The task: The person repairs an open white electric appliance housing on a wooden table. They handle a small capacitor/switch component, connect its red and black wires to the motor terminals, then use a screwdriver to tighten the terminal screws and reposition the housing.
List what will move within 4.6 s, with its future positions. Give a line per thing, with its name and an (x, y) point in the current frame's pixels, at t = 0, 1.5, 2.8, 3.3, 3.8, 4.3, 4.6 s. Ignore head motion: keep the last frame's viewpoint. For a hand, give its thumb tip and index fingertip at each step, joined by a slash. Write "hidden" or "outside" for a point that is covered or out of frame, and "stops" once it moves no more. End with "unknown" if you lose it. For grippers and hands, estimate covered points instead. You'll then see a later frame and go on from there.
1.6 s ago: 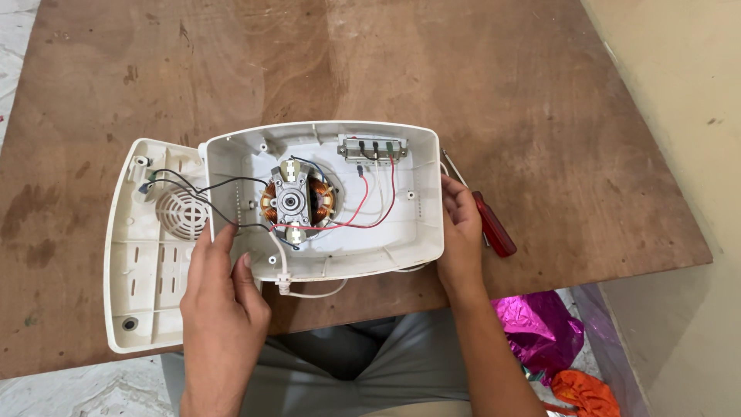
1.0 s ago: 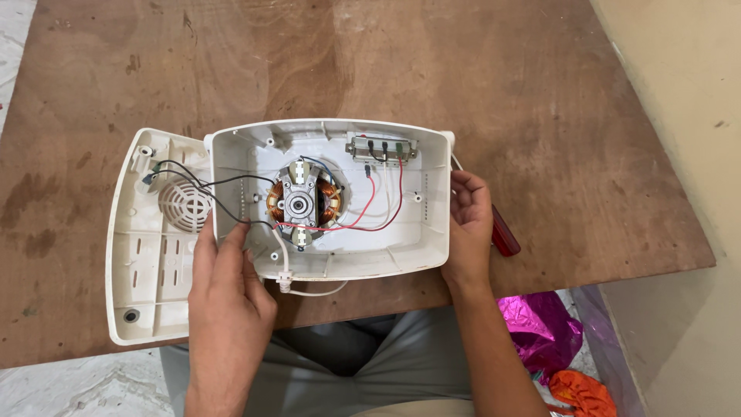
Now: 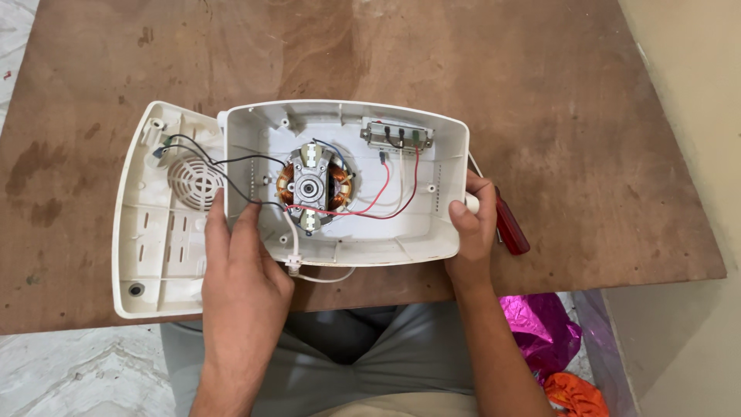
white appliance housing with motor: (345, 183) (322, 187) (337, 179) (332, 181) (328, 182) stops
white plastic side clamp: (471, 204) (442, 169) (462, 179) (461, 171) (459, 181) (457, 226) (457, 216)
left hand: (260, 249)/(254, 204) (343, 287)/(348, 269) (416, 203)/(416, 206) (409, 205)/(410, 208) (409, 203)/(412, 206) (408, 205)/(411, 206) (406, 210)/(410, 210)
right hand: (456, 205)/(455, 177) (412, 212)/(419, 189) (442, 209)/(444, 183) (445, 205)/(443, 183) (444, 211)/(442, 191) (458, 236)/(442, 204) (456, 245)/(440, 223)

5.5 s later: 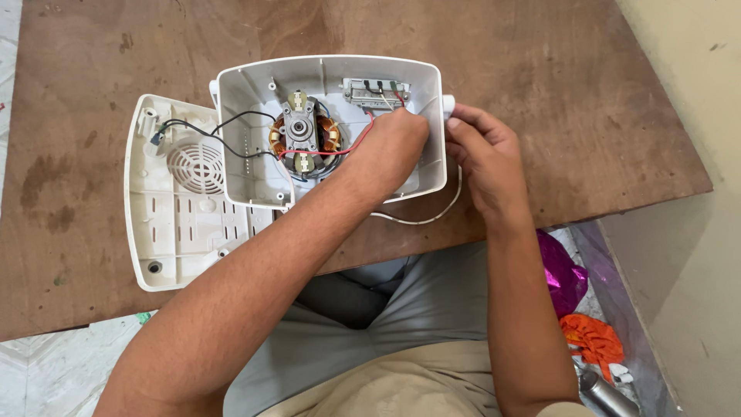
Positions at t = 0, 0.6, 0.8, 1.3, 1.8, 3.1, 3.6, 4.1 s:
white plastic side clamp: (448, 104) (446, 92) (445, 88) (443, 79) (449, 112) (453, 135) (450, 168) (453, 144)
right hand: (459, 120)/(448, 107) (443, 94)/(435, 88) (443, 95)/(436, 87) (438, 107)/(433, 87) (443, 131)/(442, 109) (446, 149)/(448, 122) (439, 171)/(448, 151) (450, 154)/(446, 130)

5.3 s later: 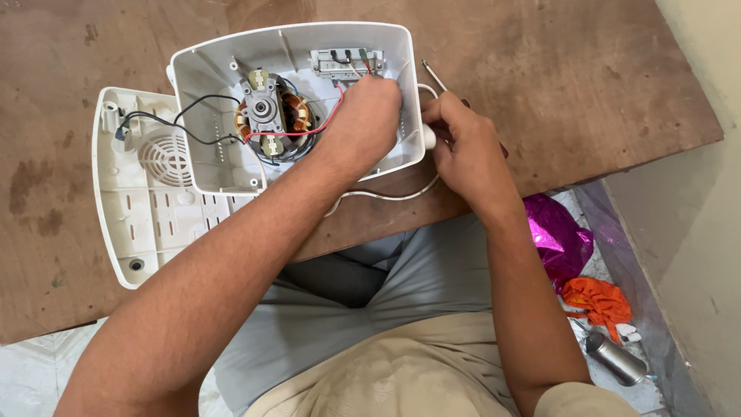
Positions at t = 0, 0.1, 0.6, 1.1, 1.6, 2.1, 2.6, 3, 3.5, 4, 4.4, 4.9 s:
white plastic side clamp: (428, 138) (430, 128) (424, 65) (414, 47) (426, 122) (427, 127) (415, 45) hidden hidden hidden hidden hidden
right hand: (433, 135)/(426, 116) (437, 130)/(428, 110) (425, 96)/(418, 75) (416, 88)/(405, 61) (420, 128)/(413, 107) (429, 135)/(418, 107) (417, 70)/(406, 60) (407, 64)/(401, 62) (405, 76)/(396, 82) (401, 75)/(399, 78) (406, 75)/(400, 77) (412, 79)/(405, 81)

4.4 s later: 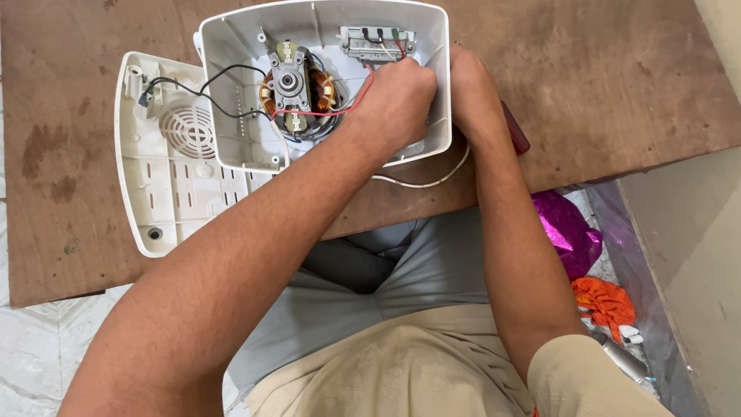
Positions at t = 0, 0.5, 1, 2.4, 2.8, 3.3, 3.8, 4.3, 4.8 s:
white appliance housing with motor: (328, 83) (323, 82) (315, 79) (303, 79) (318, 77) (314, 76) (314, 76) stops
red-handled screwdriver: (512, 125) (512, 125) (457, 85) (258, 118) (272, 142) (265, 153) (272, 152) (284, 153) (297, 152)
left hand: (411, 117)/(412, 104) (401, 101)/(409, 99) (386, 88)/(395, 90) (363, 106)/(373, 99) (376, 104)/(380, 102) stops
right hand: (437, 65)/(430, 66) (445, 69)/(436, 70) (471, 116)/(495, 102) (354, 123)/(380, 106) (354, 149)/(376, 132) (344, 155)/(354, 134) (343, 157)/(347, 132) (344, 158)/(350, 136) (344, 158)/(354, 144)

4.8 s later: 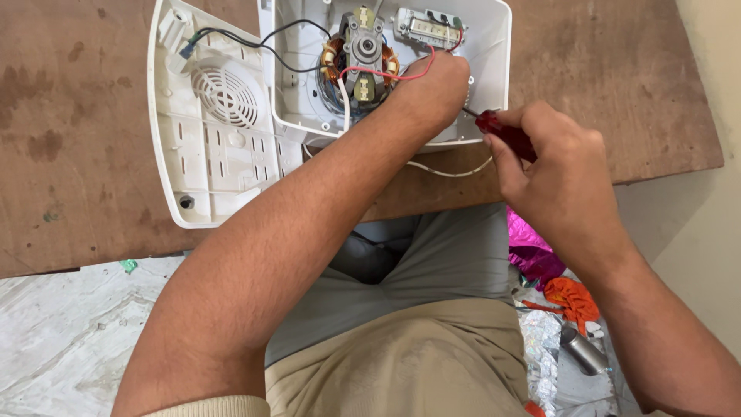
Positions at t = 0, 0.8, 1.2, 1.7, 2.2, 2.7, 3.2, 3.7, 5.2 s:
white appliance housing with motor: (391, 63) (389, 66) (389, 64) (395, 53) (419, 21) (419, 21) (400, 32) (397, 38) (406, 30)
left hand: (446, 92)/(447, 91) (441, 95)/(444, 91) (448, 92)/(448, 91) (457, 93)/(460, 95) (491, 50)/(510, 12) (356, 68)/(320, 6) (320, 93)/(308, 76) (313, 99)/(309, 87) (321, 115)/(309, 99)
right hand: (489, 136)/(502, 123) (482, 145)/(495, 139) (504, 149)/(516, 134) (669, 84)/(673, 73) (582, 75)/(588, 57) (550, 65)/(561, 44) (507, 17)/(482, 34) (500, 8)/(479, 18) (533, 48)/(527, 57)

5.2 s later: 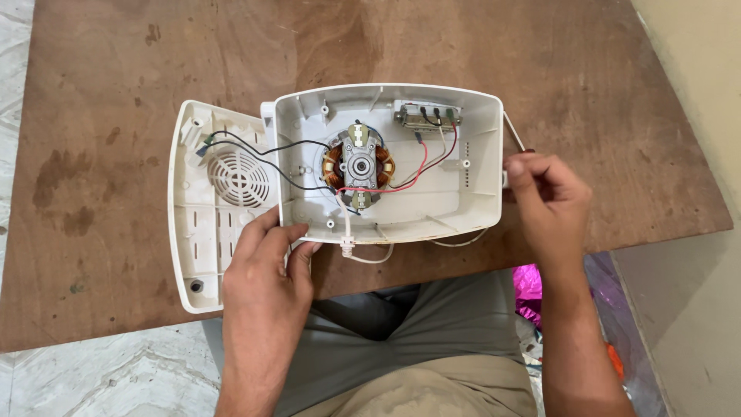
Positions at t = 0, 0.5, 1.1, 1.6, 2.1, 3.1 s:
white plastic side clamp: (506, 178) (508, 194) (506, 150) hidden hidden hidden
left hand: (309, 243)/(298, 228) (312, 246)/(305, 234) (314, 250)/(314, 236) (312, 251)/(312, 236) (303, 247)/(301, 231) (255, 243)/(231, 210)
right hand: (514, 165)/(509, 170) (510, 205)/(505, 181) (511, 154)/(499, 138) (485, 91)/(474, 95) (465, 96)/(454, 106) (475, 123)/(456, 140)

